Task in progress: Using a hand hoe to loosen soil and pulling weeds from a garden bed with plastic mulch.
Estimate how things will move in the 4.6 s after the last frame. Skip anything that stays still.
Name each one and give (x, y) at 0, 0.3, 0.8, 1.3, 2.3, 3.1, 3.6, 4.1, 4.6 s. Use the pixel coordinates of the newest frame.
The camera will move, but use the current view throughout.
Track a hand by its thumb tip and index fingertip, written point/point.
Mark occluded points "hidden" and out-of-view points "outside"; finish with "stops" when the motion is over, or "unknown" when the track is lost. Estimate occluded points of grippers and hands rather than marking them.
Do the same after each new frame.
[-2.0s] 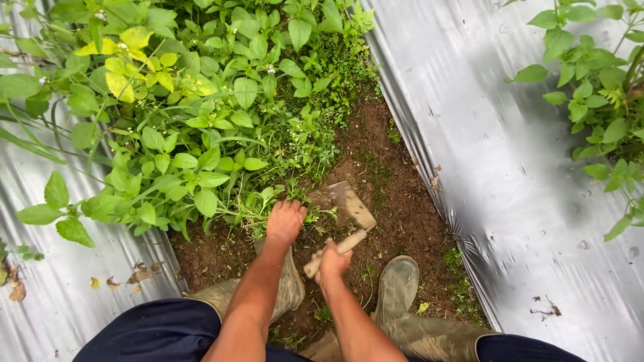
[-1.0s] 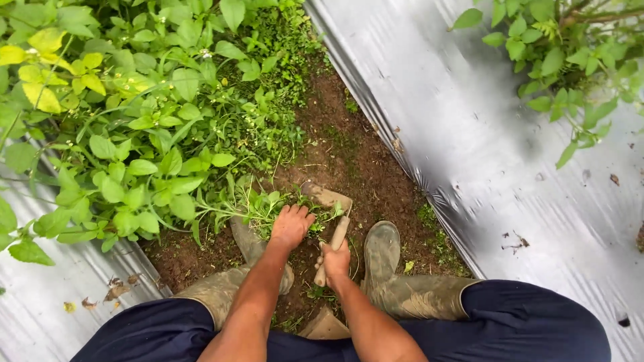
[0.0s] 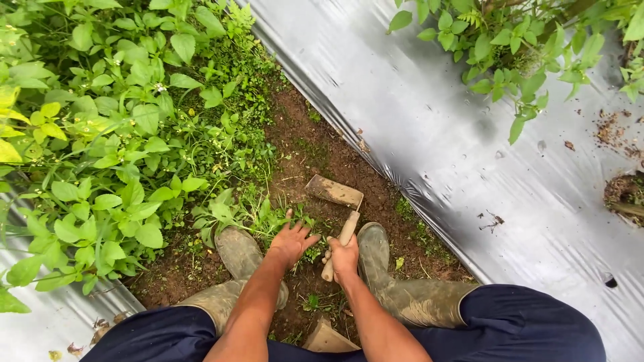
hand hoe with wooden handle: (348, 218) (336, 210) (332, 221) (351, 251) stops
bunch of leafy weeds with soil-covered roots: (260, 221) (253, 218) (238, 209) (376, 173) outside outside outside outside hidden
left hand: (293, 256)/(315, 239) (283, 242)/(297, 235) (268, 210)/(263, 179) (402, 180)/(389, 141) outside outside outside outside (381, 333)/(393, 308)
right hand: (329, 238)/(336, 235) (317, 233)/(324, 231) (327, 229)/(343, 221) (526, 153)/(483, 119) outside outside outside outside (442, 325)/(433, 286)

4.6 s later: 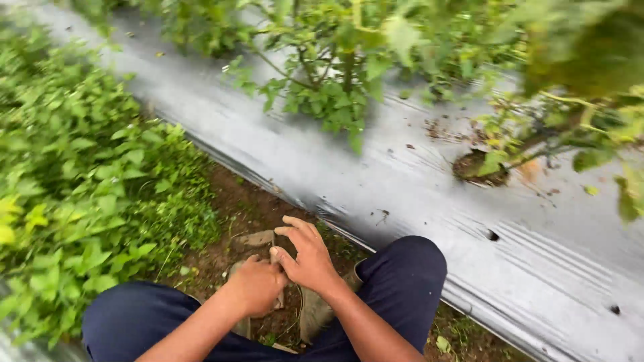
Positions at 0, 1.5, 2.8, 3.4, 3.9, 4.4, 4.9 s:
hand hoe with wooden handle: (274, 256) (246, 254) (222, 220) (210, 219) (212, 222) (211, 240) (224, 232)
left hand: (274, 300)/(285, 281) (153, 283)/(148, 287) (197, 236)/(198, 234) (201, 242)/(201, 244) (190, 253)/(191, 254) (185, 262)/(185, 265) (178, 268)/(180, 268)
right hand: (274, 249)/(275, 232) (234, 276)/(241, 278) (215, 241)/(219, 242) (207, 240)/(213, 241) (206, 246)/(212, 247) (211, 263)/(217, 261) (220, 258)/(227, 258)

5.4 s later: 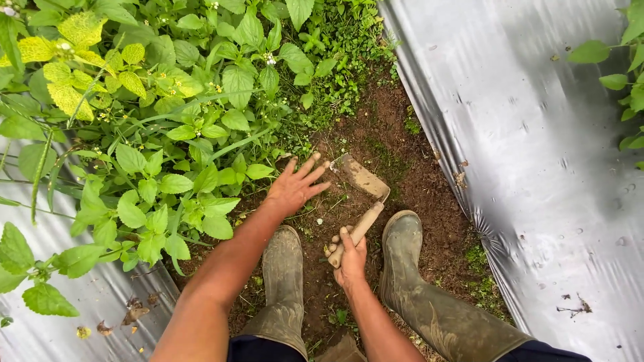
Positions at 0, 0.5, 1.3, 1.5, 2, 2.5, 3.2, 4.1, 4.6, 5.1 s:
hand hoe with wooden handle: (370, 210) (345, 196) (339, 175) (337, 185) (365, 170) (352, 182) (357, 163) (356, 149) (341, 184) (367, 172)
left hand: (290, 194)/(321, 184) (267, 176)/(280, 172) (276, 180)/(265, 196) (268, 181)/(262, 197) (251, 172)/(259, 171) (267, 173)/(253, 178) (229, 179)/(255, 160) (260, 195)/(266, 171) (280, 198)/(311, 183) (264, 180)/(277, 177)
right hand: (342, 229)/(347, 228) (320, 226)/(326, 228) (311, 200)/(319, 199) (314, 213)/(320, 212) (332, 190)/(341, 190) (323, 203)/(333, 203) (327, 184)/(336, 183) (330, 180)/(340, 175) (310, 211)/(318, 207) (336, 198)/(344, 199)

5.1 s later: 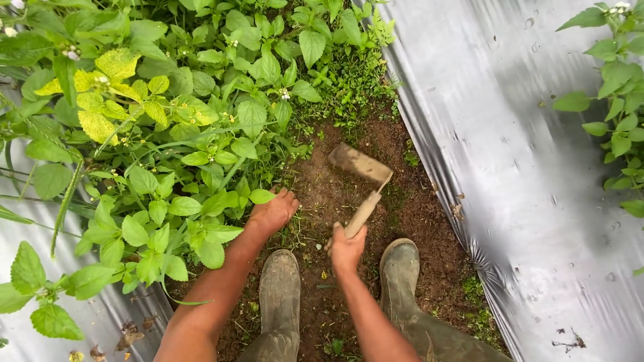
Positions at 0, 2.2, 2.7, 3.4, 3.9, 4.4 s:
hand hoe with wooden handle: (368, 200) (322, 239) (333, 213) (327, 214) (341, 188) (320, 183)
left hand: (267, 204)/(279, 202) (267, 222)/(303, 217) (227, 223)/(227, 226) (231, 247)/(231, 246) (244, 241)/(244, 230) (245, 244)/(248, 240)
right hand: (338, 224)/(345, 225) (298, 272)/(304, 268) (305, 245)/(313, 243) (307, 247)/(316, 243) (307, 213)/(316, 211) (299, 212)/(307, 209)

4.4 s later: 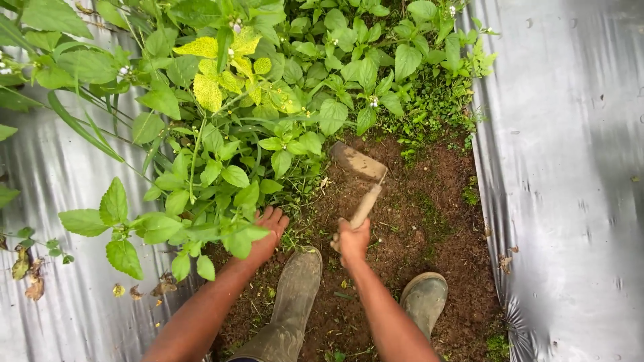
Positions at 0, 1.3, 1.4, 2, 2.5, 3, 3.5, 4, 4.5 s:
hand hoe with wooden handle: (370, 194) (351, 231) (350, 229) (356, 222) (379, 222) (325, 228) (358, 216) (352, 204) (339, 219)
left hand: (275, 230)/(278, 227) (306, 194)/(320, 188) (306, 185)/(315, 182) (283, 190)/(284, 198) (274, 208)/(267, 212) (272, 224)/(269, 228) (263, 216)/(260, 220) stops
right hand: (342, 217)/(350, 216) (323, 256)/(331, 252) (323, 259)/(331, 255) (335, 250)/(343, 249) (338, 247)/(346, 245) (314, 264)/(322, 260) (336, 243)/(344, 240) (319, 230)/(327, 226) (317, 246)/(324, 242)

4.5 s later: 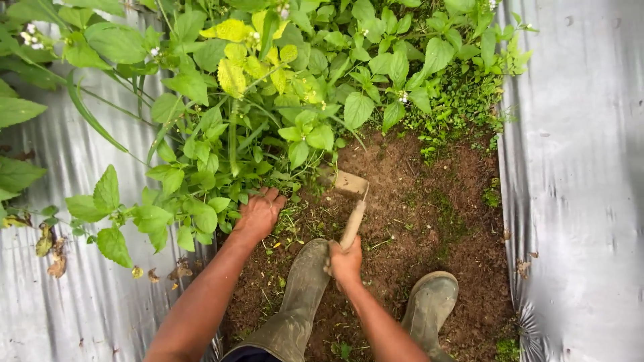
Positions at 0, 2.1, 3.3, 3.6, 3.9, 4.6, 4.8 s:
hand hoe with wooden handle: (355, 211) (390, 202) (360, 183) (358, 178) (349, 181) (344, 205) (342, 195)
left hand: (276, 204)/(279, 206) (271, 192)/(271, 192) (262, 195)/(269, 192) (263, 196)/(266, 194) (263, 198)/(265, 195) (278, 196)/(286, 190) (276, 212)/(277, 209)
right hand: (332, 236)/(339, 234) (351, 217)/(359, 217) (329, 205)/(337, 202) (326, 204)/(334, 201) (324, 214)/(330, 211) (324, 234)/(331, 230) (327, 230)/(334, 224)

